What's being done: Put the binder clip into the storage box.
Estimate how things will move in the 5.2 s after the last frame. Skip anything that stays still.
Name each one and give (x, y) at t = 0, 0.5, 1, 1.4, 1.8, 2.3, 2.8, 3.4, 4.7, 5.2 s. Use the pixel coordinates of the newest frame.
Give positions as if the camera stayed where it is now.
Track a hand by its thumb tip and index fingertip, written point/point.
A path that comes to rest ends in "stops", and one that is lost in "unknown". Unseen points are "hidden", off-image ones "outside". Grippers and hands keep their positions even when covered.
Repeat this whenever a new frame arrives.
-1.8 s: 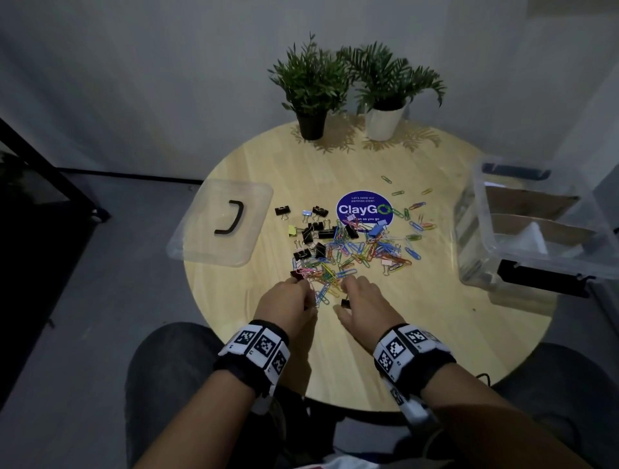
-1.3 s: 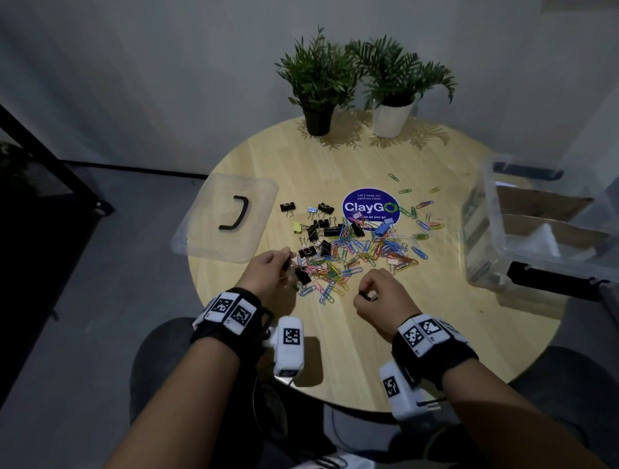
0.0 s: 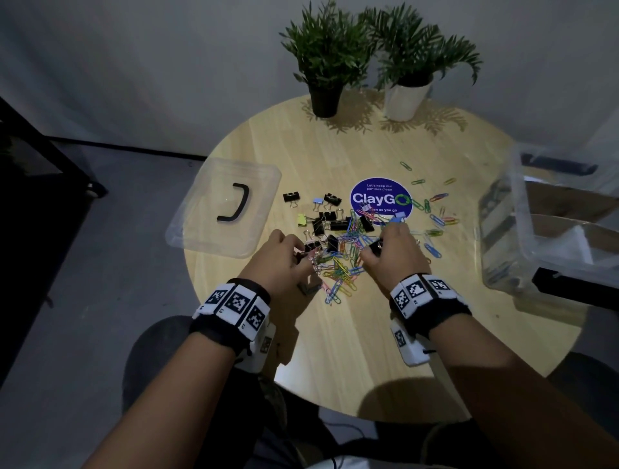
bunch of black binder clips: (376, 248) (403, 231) (383, 222) (370, 216) (371, 231) (342, 225) (365, 228) (397, 233) (542, 239) hidden
bunch of black binder clips: (305, 255) (309, 249) (314, 247) (309, 246) (315, 248) (312, 250) (309, 224) (342, 226) (500, 240) hidden
left hand: (311, 256)/(303, 244) (306, 253)/(301, 247) (301, 244)/(308, 224) (299, 244)/(309, 237) (314, 252)/(328, 238) (317, 253)/(314, 228) (302, 233)/(296, 219) (326, 222)/(335, 203) (515, 258)/(513, 230) (590, 240)/(588, 215)
right hand: (367, 246)/(382, 238) (412, 220)/(401, 217) (362, 217)/(380, 202) (378, 208)/(375, 213) (373, 221)/(369, 228) (325, 228)/(328, 227) (320, 236)/(324, 234) (387, 225)/(396, 231) (567, 219)/(556, 218) outside

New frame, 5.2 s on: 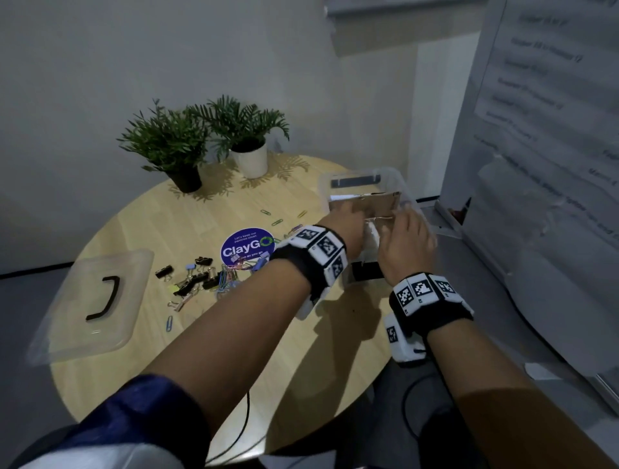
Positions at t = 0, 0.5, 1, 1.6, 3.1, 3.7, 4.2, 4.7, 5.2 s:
bunch of blue and black binder clips: hidden hidden (257, 264) (267, 263) (276, 286) hidden hidden hidden hidden
bunch of mixed binder clips: hidden hidden (203, 281) (215, 279) (174, 325) (156, 327) hidden hidden hidden
left hand: (364, 232)/(362, 215) (342, 248)/(356, 220) (173, 320)/(181, 303) (215, 290)/(218, 273) (189, 323)/(190, 320) (171, 322)/(170, 319) (177, 305)/(171, 298) (168, 301)/(166, 300) (160, 290)/(166, 300)
right hand: (387, 228)/(398, 211) (378, 234)/(381, 217) (275, 263)/(274, 257) (261, 272)/(267, 254) (283, 297)/(286, 283) (240, 297)/(226, 305) (207, 317)/(208, 310) (231, 282)/(236, 291) (206, 280)/(211, 269)

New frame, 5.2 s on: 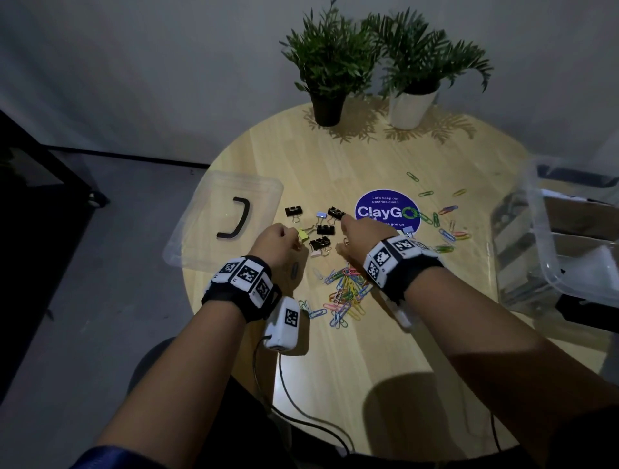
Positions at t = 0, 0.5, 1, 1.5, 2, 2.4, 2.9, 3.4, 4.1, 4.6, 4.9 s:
bunch of blue and black binder clips: hidden hidden (322, 238) (373, 211) (591, 238) (574, 244) hidden hidden hidden hidden hidden
bunch of mixed binder clips: hidden hidden hidden hidden (417, 274) (414, 287) (460, 266) hidden hidden hidden hidden
left hand: (294, 233)/(296, 245) (303, 211)/(293, 222) (305, 236)/(300, 234) (322, 229)/(307, 234) (450, 276)/(428, 271) (446, 290)/(427, 283) (494, 267)/(475, 251) (610, 263)/(592, 245) (401, 281)/(400, 270) (332, 241)/(313, 248) (315, 243)/(314, 246)
right hand: (342, 238)/(348, 226) (346, 245)/(357, 243) (329, 242)/(330, 227) (373, 218)/(373, 205) (589, 252)/(596, 231) (564, 249)/(575, 238) outside outside (520, 239)/(516, 214) (407, 227)/(408, 218) (402, 202)/(403, 212)

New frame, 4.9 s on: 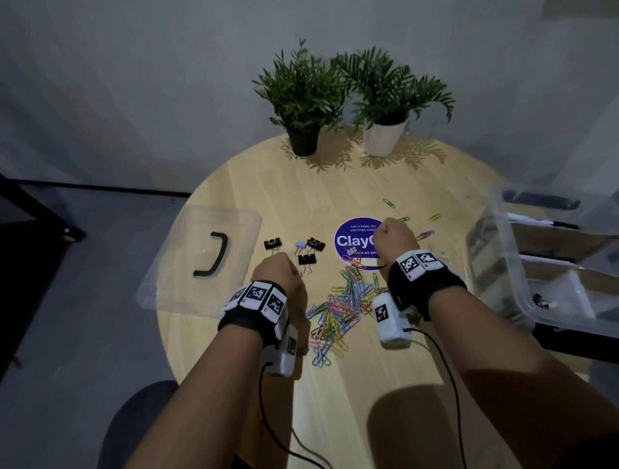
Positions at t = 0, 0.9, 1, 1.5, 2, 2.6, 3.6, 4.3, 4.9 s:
black binder clip: (273, 244) (273, 244) (273, 244) (276, 243) (280, 247) (260, 258) (334, 289) (369, 342) (338, 341)
black binder clip: (315, 244) (315, 244) (315, 244) hidden hidden hidden (502, 253) hidden hidden
small light blue binder clip: (301, 246) (301, 246) (301, 246) (301, 246) (301, 246) hidden (498, 240) hidden hidden
left hand: (295, 276)/(294, 279) (310, 268)/(295, 258) (307, 270)/(294, 263) (270, 229)/(257, 254) (282, 248)/(266, 253) (265, 253)/(249, 264) (348, 287)/(330, 287) (387, 353)/(376, 346) (356, 348)/(346, 341)
right hand: (379, 231)/(380, 241) (359, 228)/(355, 234) (351, 226)/(344, 234) (323, 250)/(319, 226) (318, 250)/(332, 240) (301, 255)/(304, 231) (493, 238)/(482, 237) (498, 279)/(482, 264) (428, 293)/(428, 282)

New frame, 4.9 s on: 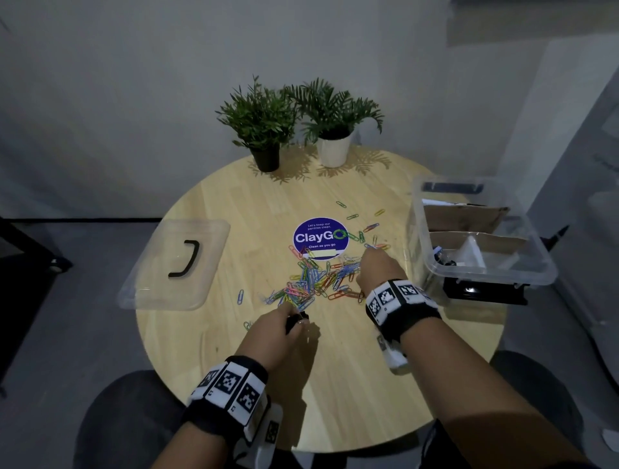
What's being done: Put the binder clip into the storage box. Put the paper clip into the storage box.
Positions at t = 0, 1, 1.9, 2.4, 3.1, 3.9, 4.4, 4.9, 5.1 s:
pile of colorful paper clips: (316, 281) (316, 281) (316, 281) (328, 285) (325, 289) (318, 298) (320, 296) (325, 295) (326, 292)
left hand: (305, 317)/(298, 315) (476, 252)/(456, 239) (259, 294)/(232, 291) (310, 261)/(292, 247) (306, 278)/(314, 262) (309, 301)/(311, 269) (303, 305)/(311, 281) (301, 299)/(306, 292) (303, 286)/(310, 280)
right hand: (368, 270)/(369, 262) (499, 260)/(504, 244) (346, 243)/(370, 229) (344, 239)/(350, 234) (331, 239)/(338, 249) (323, 299)/(326, 271) (345, 299)/(335, 290) (350, 291)/(338, 283) (349, 284)/(337, 278)

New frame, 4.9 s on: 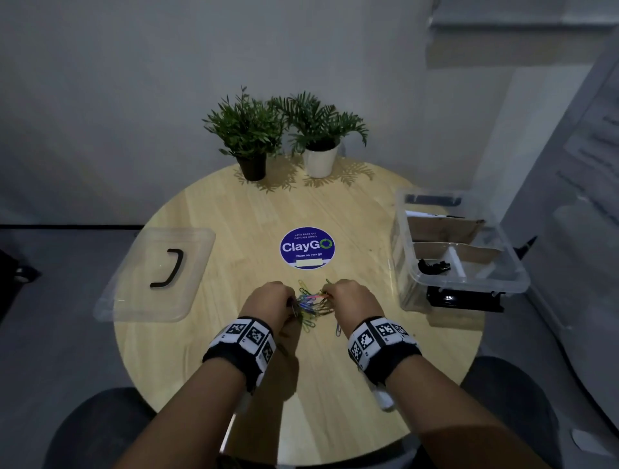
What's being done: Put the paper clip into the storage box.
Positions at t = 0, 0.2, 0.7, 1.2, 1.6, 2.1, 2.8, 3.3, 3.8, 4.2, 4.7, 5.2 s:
pile of colorful paper clips: (311, 305) (313, 301) (338, 318) (338, 318) (338, 318) (338, 318) (338, 318) (312, 306) (311, 309) (320, 318) (317, 322) (315, 321)
small bunch of colorful paper clips: (326, 297) (330, 291) (475, 218) (465, 256) (482, 239) hidden hidden hidden hidden hidden hidden hidden
bunch of colorful paper clips: (298, 303) (300, 295) (308, 298) (311, 281) (352, 252) (503, 259) hidden hidden hidden hidden hidden hidden
left hand: (289, 308)/(293, 301) (290, 295)/(298, 290) (298, 299)/(301, 294) (301, 287)/(302, 280) (345, 258)/(344, 252) (488, 256)/(479, 255) (465, 236)/(469, 238) (290, 300)/(291, 290) (292, 320)/(294, 289) (302, 331)/(314, 293) (292, 367)/(286, 293) (297, 322)/(301, 310)
right hand: (337, 300)/(325, 292) (336, 293)/(324, 288) (478, 226)/(470, 211) (476, 262)/(472, 267) (483, 242)/(475, 248) (531, 259)/(516, 247) (526, 255)/(518, 240) (343, 267)/(352, 251) (330, 293)/(335, 280) (330, 311)/(327, 293) (311, 352)/(347, 292) (324, 329)/(319, 315)

